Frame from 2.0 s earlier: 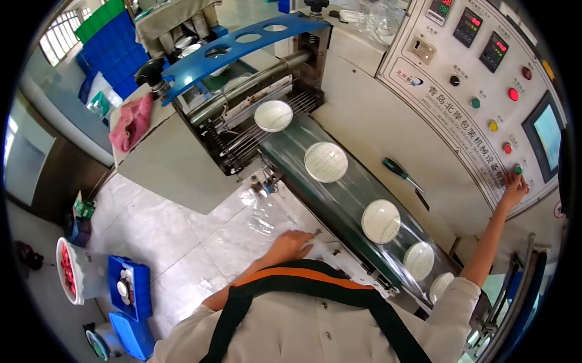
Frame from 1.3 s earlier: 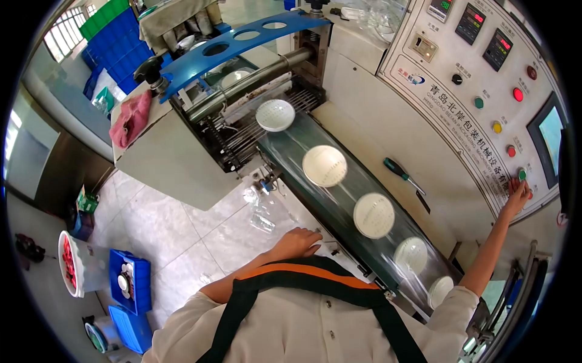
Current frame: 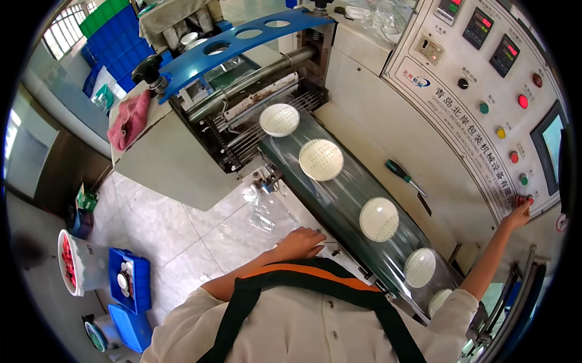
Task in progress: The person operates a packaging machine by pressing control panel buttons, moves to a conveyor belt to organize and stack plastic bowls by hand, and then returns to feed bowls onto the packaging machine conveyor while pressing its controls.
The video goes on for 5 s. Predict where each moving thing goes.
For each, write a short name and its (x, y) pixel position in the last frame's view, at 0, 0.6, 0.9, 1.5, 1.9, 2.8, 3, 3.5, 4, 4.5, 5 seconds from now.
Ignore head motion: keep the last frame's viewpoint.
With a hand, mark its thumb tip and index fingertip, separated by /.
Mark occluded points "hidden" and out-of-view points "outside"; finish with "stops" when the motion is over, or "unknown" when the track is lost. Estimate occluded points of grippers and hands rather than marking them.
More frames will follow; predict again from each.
left hand: (320, 247)/(323, 239) (316, 246)/(318, 238) (317, 248)/(319, 239) (319, 249)/(322, 240) (413, 261)/(472, 211) unknown
right hand: (527, 199)/(524, 198) (524, 182)/(523, 182) (524, 187)/(523, 186) (529, 200)/(527, 199) (529, 199)/(525, 200) (525, 200)/(530, 199) (524, 200)/(530, 199) (519, 181)/(525, 179) (522, 200)/(521, 200) (529, 200)/(528, 202) (528, 201)/(528, 202)

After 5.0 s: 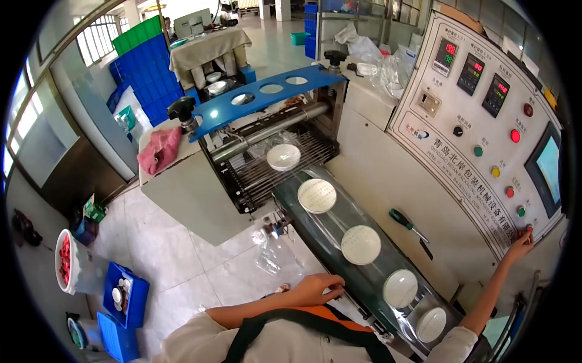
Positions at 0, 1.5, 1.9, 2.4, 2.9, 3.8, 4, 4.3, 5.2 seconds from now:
right hand: (528, 231)/(529, 232) (529, 230)/(530, 230) (529, 229)/(529, 230) (530, 228)/(530, 230) (529, 228)/(530, 231) (522, 227)/(522, 228) (522, 213)/(522, 213) stops

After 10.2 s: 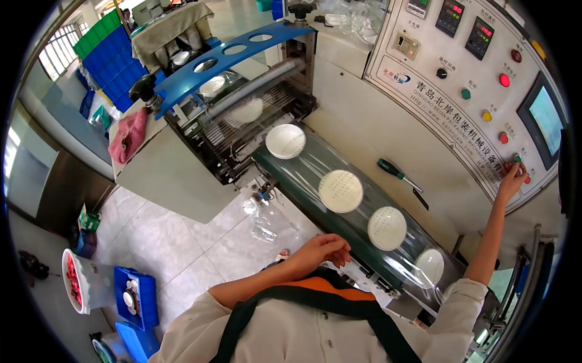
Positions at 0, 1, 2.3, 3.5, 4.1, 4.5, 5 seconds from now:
left hand: (342, 242)/(348, 250) (340, 246)/(344, 254) (333, 244)/(338, 250) stops
right hand: (516, 163)/(518, 163) (516, 165)/(519, 164) (509, 143)/(517, 131) (537, 133)/(540, 128) (539, 134)/(542, 130) stops

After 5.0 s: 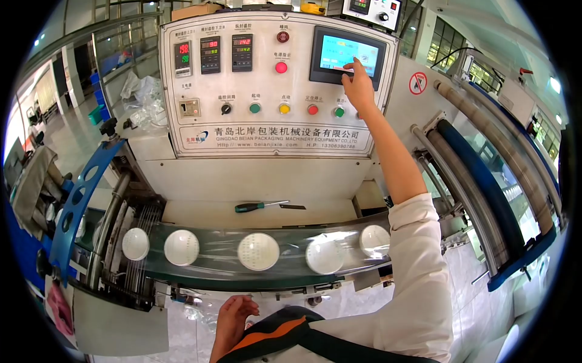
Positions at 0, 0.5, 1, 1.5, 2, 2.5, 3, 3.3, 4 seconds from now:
left hand: (239, 299)/(248, 300) (240, 298)/(249, 300) (263, 295)/(270, 299) (276, 327)/(278, 327) (305, 352)/(305, 354) outside outside outside (350, 352)/(357, 345)
right hand: (345, 77)/(347, 70) (346, 78)/(347, 70) (296, 243)/(292, 234) (267, 323)/(258, 321) (301, 347)/(289, 342) outside outside outside (348, 346)/(338, 350)

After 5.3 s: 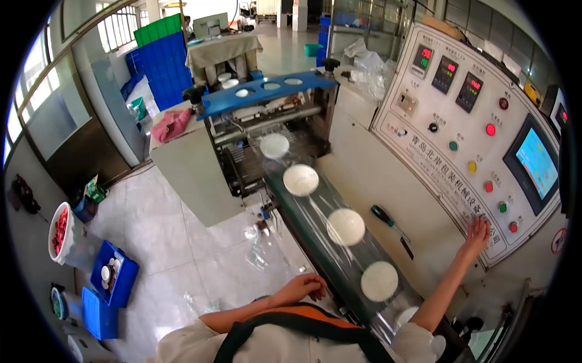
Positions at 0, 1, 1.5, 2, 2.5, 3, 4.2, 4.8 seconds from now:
left hand: (320, 284)/(326, 286) (323, 288)/(329, 291) (326, 285)/(331, 288) (327, 282)/(332, 285) (328, 281)/(333, 284) (325, 281)/(329, 284) outside/(297, 362) unknown
right hand: (485, 223)/(486, 220) (505, 228)/(507, 229) (510, 228)/(511, 230) (512, 228)/(513, 231) (514, 228)/(514, 231) (503, 229)/(504, 228) (306, 350)/(297, 344) unknown

